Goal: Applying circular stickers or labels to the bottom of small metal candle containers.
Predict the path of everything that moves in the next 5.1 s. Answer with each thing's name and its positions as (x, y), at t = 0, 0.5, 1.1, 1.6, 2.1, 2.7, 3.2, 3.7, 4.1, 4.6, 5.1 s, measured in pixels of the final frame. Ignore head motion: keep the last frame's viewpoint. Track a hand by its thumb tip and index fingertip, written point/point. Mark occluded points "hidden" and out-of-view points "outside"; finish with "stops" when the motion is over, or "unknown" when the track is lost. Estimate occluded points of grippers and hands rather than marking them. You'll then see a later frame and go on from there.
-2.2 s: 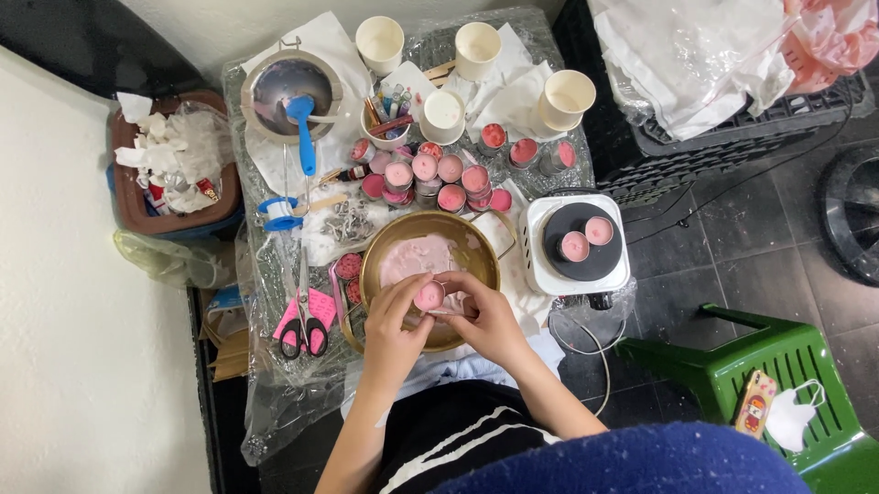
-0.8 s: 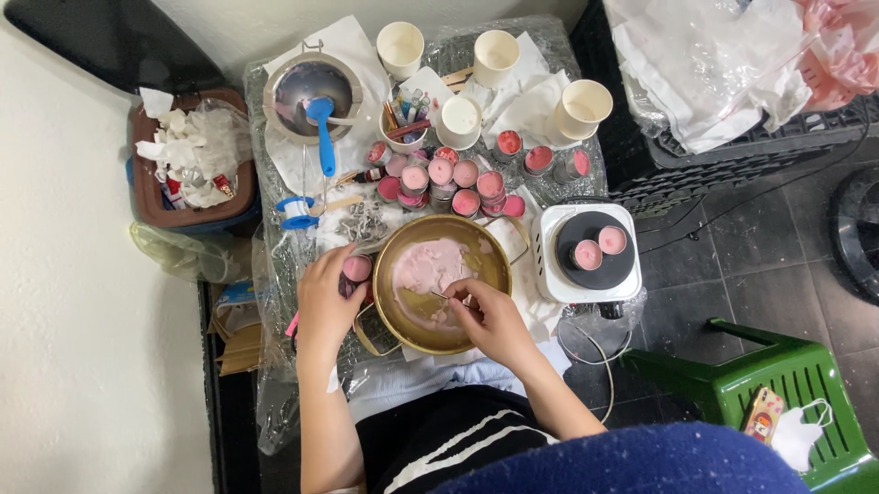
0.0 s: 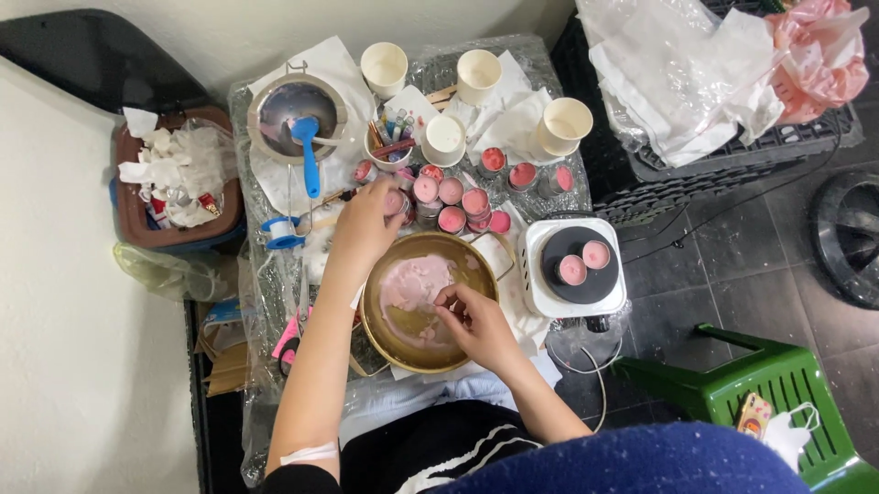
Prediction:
pale pink tealight candle: (393, 203) (384, 201) (374, 234) hidden hidden (378, 229) stops
magenta tealight candle: (395, 215) (395, 215) (395, 215) (398, 213) (386, 211) (424, 282) (401, 296) (285, 278) (316, 298) (406, 296) (412, 289)
red speckled tealight candle: hidden hidden hidden hidden hidden (446, 288) (438, 298) (395, 296) (359, 295) (312, 293) (312, 293)
thin metal pick tool: (429, 305) (423, 302) (424, 292) hidden hidden hidden hidden (458, 295) (453, 299) (432, 296) (443, 289)
left hand: (403, 215)/(395, 181) (395, 214)/(384, 182) (380, 248)/(376, 221) (405, 229)/(396, 194) (396, 223)/(383, 196) (421, 294)/(423, 265) (375, 286)/(409, 272) (286, 282)/(297, 263) (321, 291)/(311, 281) (383, 291)/(410, 275) (392, 285)/(426, 274)
right hand: (438, 311)/(442, 303) (435, 308)/(438, 301) (436, 305)/(430, 299) (437, 304)/(431, 300) (439, 301)/(434, 297) (439, 310)/(445, 269) (433, 321)/(442, 283) (433, 319)/(443, 278) (433, 315)/(437, 284) (445, 310)/(435, 295) (450, 303)/(449, 289)

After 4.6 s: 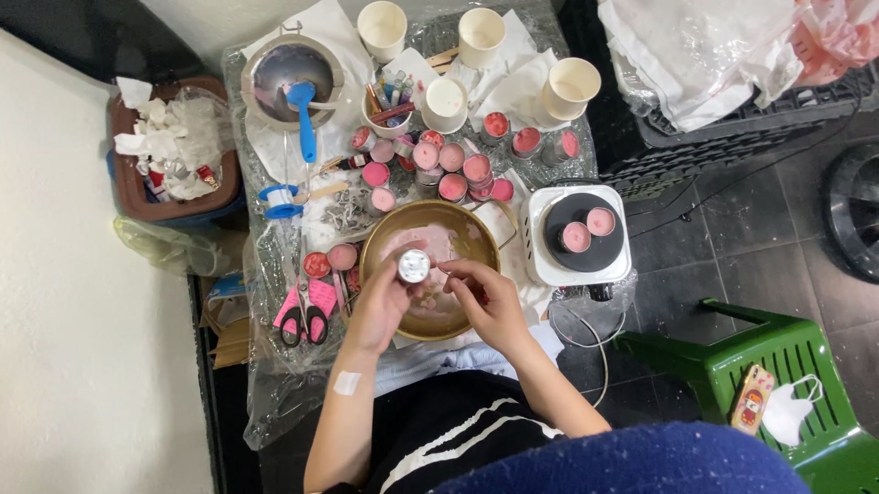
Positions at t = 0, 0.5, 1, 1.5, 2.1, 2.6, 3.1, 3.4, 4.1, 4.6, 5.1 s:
magenta tealight candle: (413, 266) (419, 259) (448, 270) (443, 278) (434, 277) (445, 281) (423, 267) (430, 272) (433, 278) stops
thin metal pick tool: (439, 268) (451, 260) (471, 280) (467, 284) hidden hidden (457, 263) (446, 279) hidden hidden hidden
left hand: (390, 261)/(418, 245) (399, 256)/(434, 245) (447, 290)/(439, 237) (452, 295)/(446, 250) (440, 284)/(440, 245) (459, 301)/(452, 253) (418, 280)/(416, 242) (414, 279)/(425, 244) (416, 283)/(434, 256) (420, 288)/(436, 259) (426, 292)/(440, 263)
right hand: (453, 282)/(443, 266) (458, 275)/(457, 260) (448, 293)/(459, 255) (450, 295)/(456, 263) (463, 288)/(456, 280) (476, 272)/(472, 260) (467, 273)/(465, 258) (457, 286)/(455, 274) (455, 302)/(446, 290) stops

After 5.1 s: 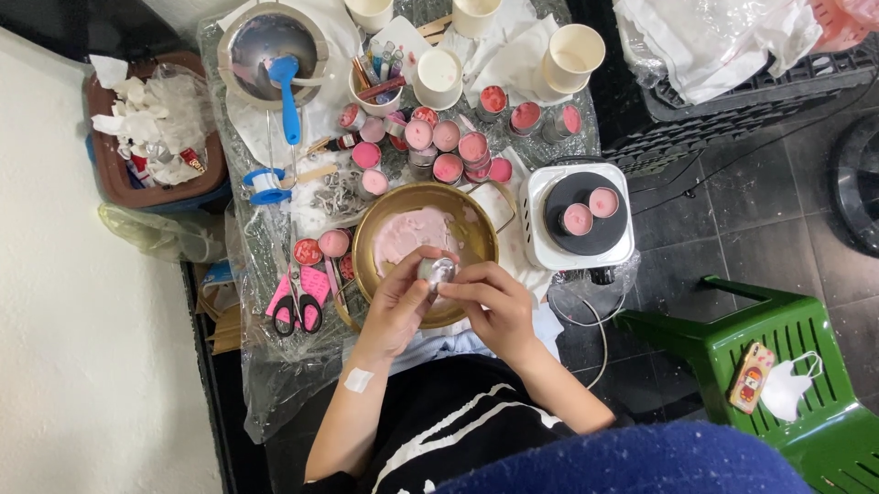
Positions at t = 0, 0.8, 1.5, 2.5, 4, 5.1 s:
left hand: (423, 283)/(437, 252) (425, 292)/(415, 259) (430, 300)/(402, 278) (443, 280)/(416, 274) (461, 279)/(440, 281) (437, 285)/(410, 247)
right hand: (457, 293)/(446, 285) (474, 273)/(469, 256) (462, 280)/(458, 272) (451, 281)/(445, 270) (465, 285)/(461, 277) (475, 274)/(457, 263)

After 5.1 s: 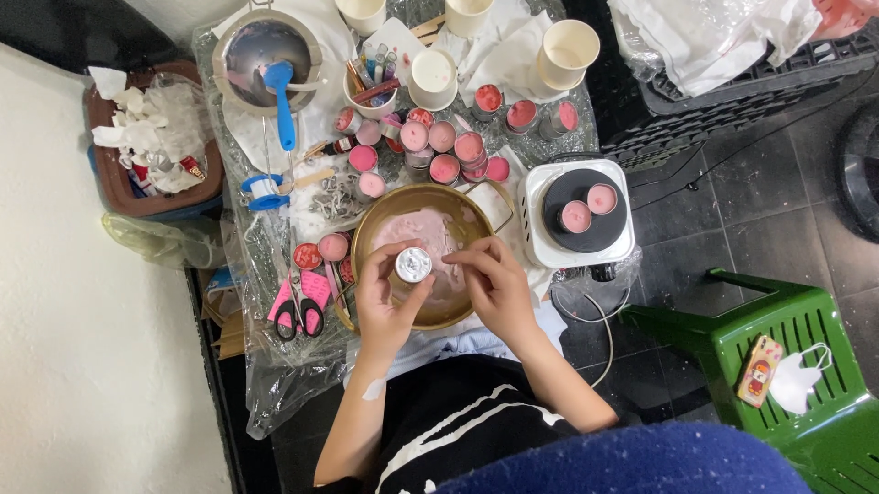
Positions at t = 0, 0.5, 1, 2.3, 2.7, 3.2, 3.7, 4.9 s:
magenta tealight candle: (413, 265) (417, 265) (424, 265) (428, 291) (428, 288) (428, 272) (425, 263) (422, 284)
left hand: (431, 280)/(403, 243) (429, 283)/(405, 240) (428, 282)/(415, 233) (446, 311)/(440, 270) (450, 315)/(433, 270) (444, 294)/(426, 250) (435, 277)/(417, 239) (440, 292)/(420, 260)
right hand: (469, 268)/(450, 258) (468, 260)/(457, 242) (461, 275)/(458, 265) (487, 269)/(460, 239) (463, 288)/(454, 275) (449, 283)/(441, 258) (463, 270)/(452, 244) (453, 288)/(450, 278)

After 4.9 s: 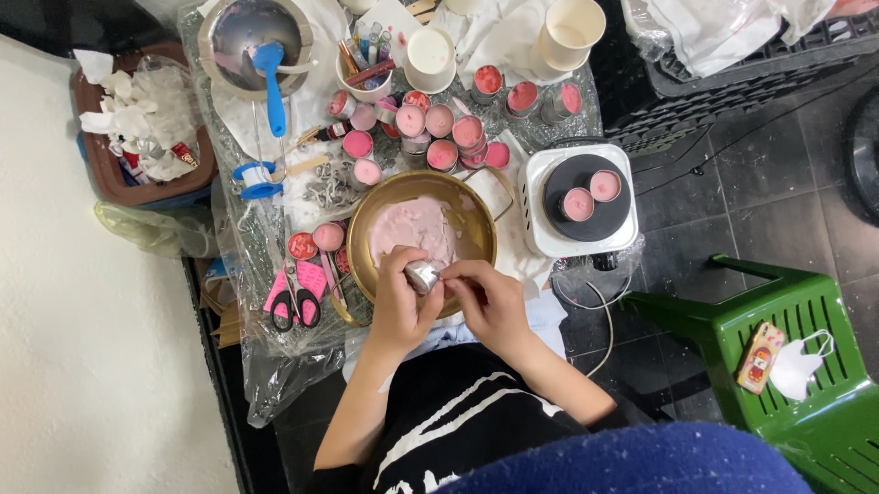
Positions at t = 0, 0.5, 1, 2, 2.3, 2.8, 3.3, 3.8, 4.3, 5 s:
magenta tealight candle: (422, 276) (426, 269) (426, 267) (408, 261) (393, 261) (407, 262) (404, 263) (408, 262) (418, 268) (419, 281)
left hand: (440, 284)/(420, 252) (444, 281)/(423, 241) (444, 280)/(418, 244) (409, 276)/(412, 239) (392, 261)/(402, 241) (403, 264)/(415, 240) (387, 256)/(412, 243) (403, 261)/(418, 241) (418, 275)/(421, 246) (436, 294)/(426, 262)
right hand: (453, 280)/(450, 270) (463, 260)/(448, 238) (460, 280)/(456, 270) (475, 267)/(448, 248) (474, 269)/(442, 255) (458, 258)/(458, 256) (445, 262)/(440, 249) (443, 283)/(440, 275) (444, 284)/(439, 278) (452, 287)/(444, 284)

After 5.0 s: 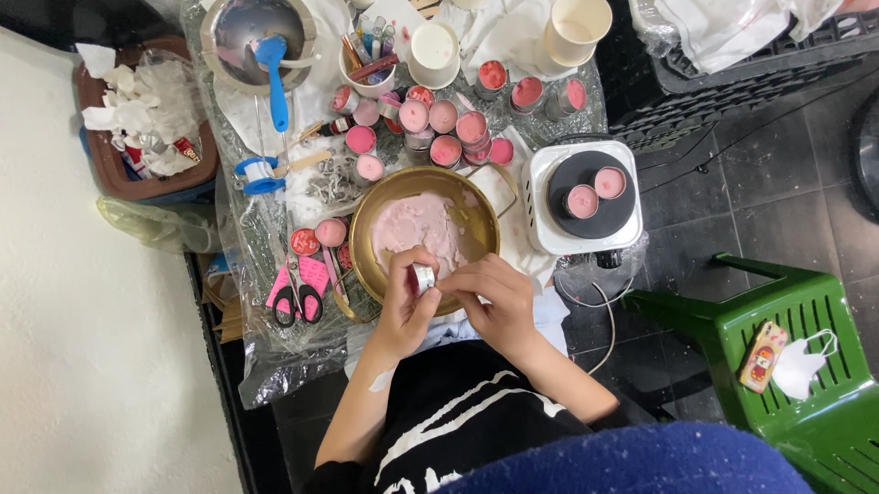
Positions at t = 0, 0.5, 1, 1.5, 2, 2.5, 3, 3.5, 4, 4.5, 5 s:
thin metal pick tool: hidden hidden hidden (452, 268) (453, 249) (455, 248) hidden hidden hidden hidden (454, 259)
left hand: (439, 291)/(429, 258) (442, 291)/(429, 265) (416, 294)/(413, 247) (427, 286)/(417, 239) (411, 284)/(428, 243) (420, 274)/(421, 233) (418, 269)/(419, 234) (437, 282)/(425, 236) (439, 287)/(434, 250) (439, 284)/(432, 260) (435, 281)/(422, 240)
right hand: (455, 283)/(447, 280) (449, 284)/(446, 278) (463, 266)/(443, 248) (443, 270)/(450, 263) (455, 261)/(454, 243) (452, 259)/(450, 233) (452, 283)/(446, 272) (452, 284)/(444, 273) (466, 284)/(447, 275) (458, 283)/(446, 276) (465, 261)/(462, 250)

